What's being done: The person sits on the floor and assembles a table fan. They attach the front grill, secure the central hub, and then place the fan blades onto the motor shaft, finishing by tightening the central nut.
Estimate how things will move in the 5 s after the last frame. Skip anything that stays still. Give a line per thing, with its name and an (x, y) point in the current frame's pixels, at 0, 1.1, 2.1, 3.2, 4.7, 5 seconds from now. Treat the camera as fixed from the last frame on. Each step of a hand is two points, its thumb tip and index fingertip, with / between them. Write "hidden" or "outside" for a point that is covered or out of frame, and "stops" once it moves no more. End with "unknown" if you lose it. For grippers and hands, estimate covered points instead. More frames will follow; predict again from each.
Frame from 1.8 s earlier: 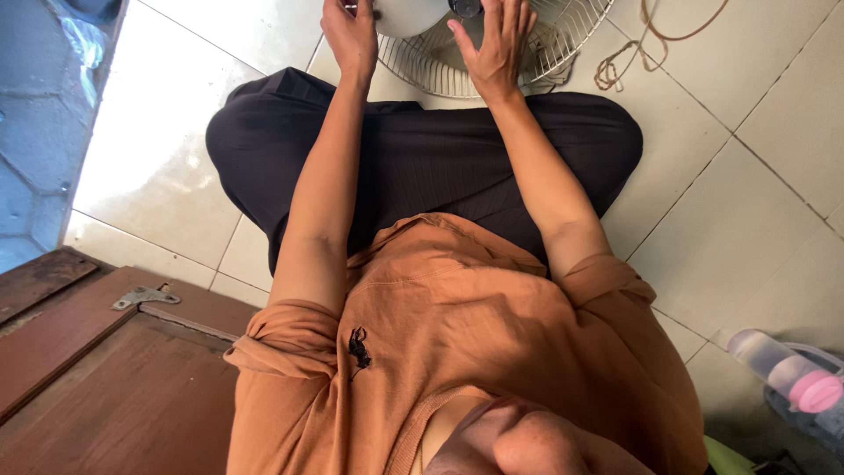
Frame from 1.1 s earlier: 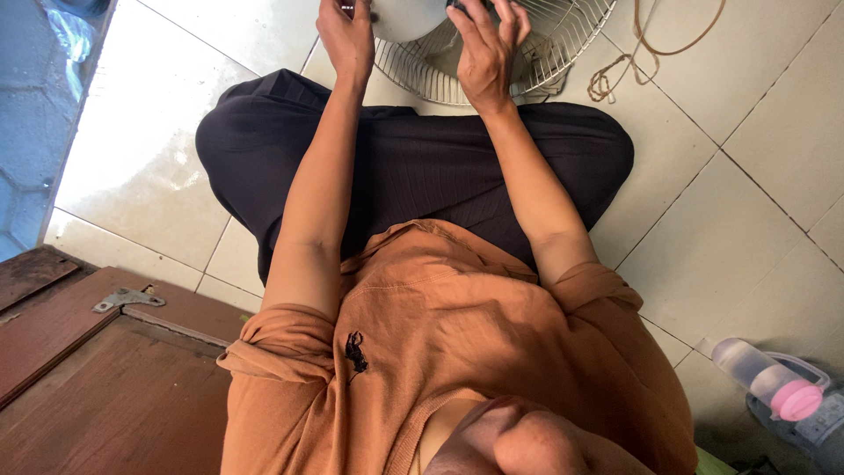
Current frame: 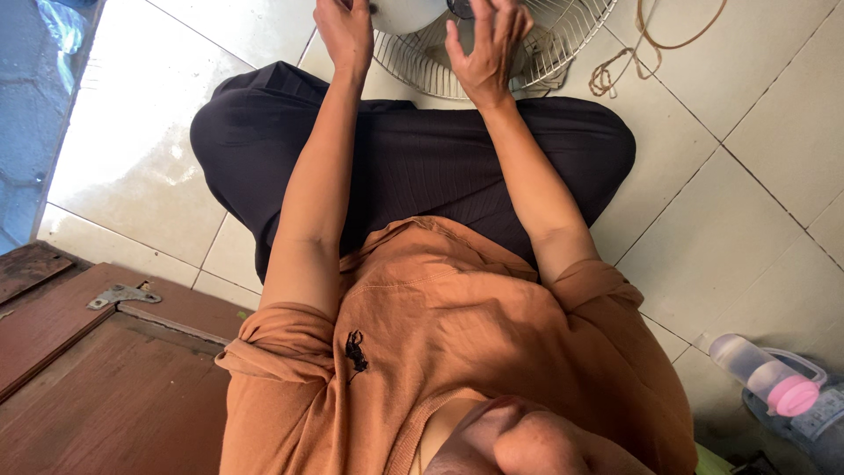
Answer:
right hand: (450, 21)/outside (453, 13)/outside (454, 16)/(478, 1) (465, 25)/outside (476, 24)/(492, 16) (471, 29)/outside

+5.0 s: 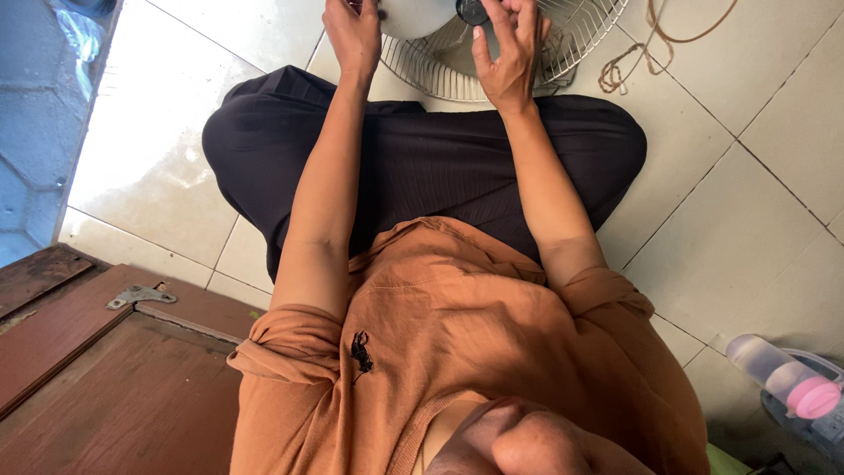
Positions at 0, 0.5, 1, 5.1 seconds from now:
table fan with white blades and wire grill: (451, 37) (451, 38) (450, 38) (426, 40)
left hand: outside outside/(363, 6) outside/(362, 11) (344, 3)/(342, 29)

